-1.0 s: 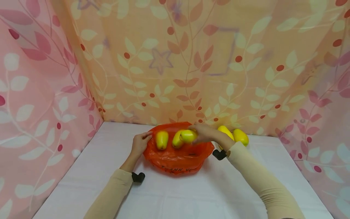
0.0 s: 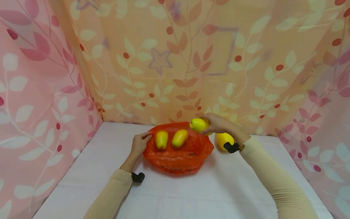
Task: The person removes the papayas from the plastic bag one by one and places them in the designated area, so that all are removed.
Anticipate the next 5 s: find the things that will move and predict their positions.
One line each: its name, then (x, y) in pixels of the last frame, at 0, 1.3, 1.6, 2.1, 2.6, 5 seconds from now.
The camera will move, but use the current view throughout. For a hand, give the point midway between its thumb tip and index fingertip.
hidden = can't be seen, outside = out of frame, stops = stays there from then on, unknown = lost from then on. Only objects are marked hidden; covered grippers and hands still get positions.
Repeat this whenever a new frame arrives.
yellow papaya: (200, 126) (224, 117) (230, 117) (238, 118) (245, 119) hidden
right hand: (198, 126) (224, 118) (229, 118) (236, 117) (245, 118) unknown

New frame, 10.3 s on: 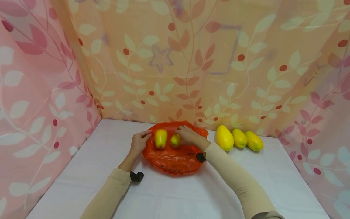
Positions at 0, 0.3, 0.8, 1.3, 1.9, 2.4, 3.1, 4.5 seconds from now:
yellow papaya: (177, 140) (176, 140) (176, 142) (175, 140) (177, 136) (182, 133) (193, 133) (219, 127)
right hand: (175, 139) (175, 139) (175, 141) (173, 140) (176, 137) (181, 134) (192, 133) (217, 128)

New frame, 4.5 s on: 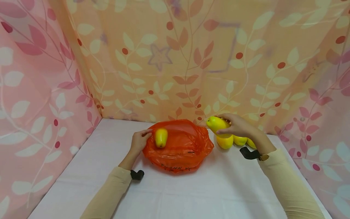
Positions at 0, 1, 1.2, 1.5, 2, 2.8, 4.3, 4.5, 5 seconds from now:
yellow papaya: (218, 125) (231, 129) (234, 130) (239, 135) (243, 141) (244, 152) (240, 154) (237, 154) (237, 154)
right hand: (216, 126) (230, 129) (233, 130) (236, 133) (243, 139) (243, 149) (242, 148) (240, 144) (228, 135)

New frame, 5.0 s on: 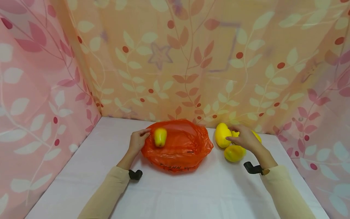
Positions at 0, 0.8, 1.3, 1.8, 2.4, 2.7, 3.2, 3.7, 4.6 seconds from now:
yellow papaya: (160, 137) (160, 137) (160, 137) (160, 137) (160, 137) (160, 137) (163, 138) (164, 139) (171, 142)
right hand: (228, 134) (203, 130) (190, 130) (177, 134) (167, 136) (163, 138) (164, 136) (166, 136) (170, 142)

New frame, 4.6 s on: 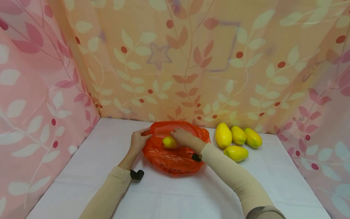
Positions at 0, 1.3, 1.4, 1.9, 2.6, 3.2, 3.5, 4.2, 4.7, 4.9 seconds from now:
yellow papaya: (171, 142) (179, 131) (181, 131) (189, 128) (204, 126) (218, 127) (225, 129) (237, 134) (248, 137) (252, 139)
right hand: (170, 142) (180, 133) (181, 133) (190, 130) (204, 128) (217, 128) (224, 130) (237, 132) (247, 135) (252, 139)

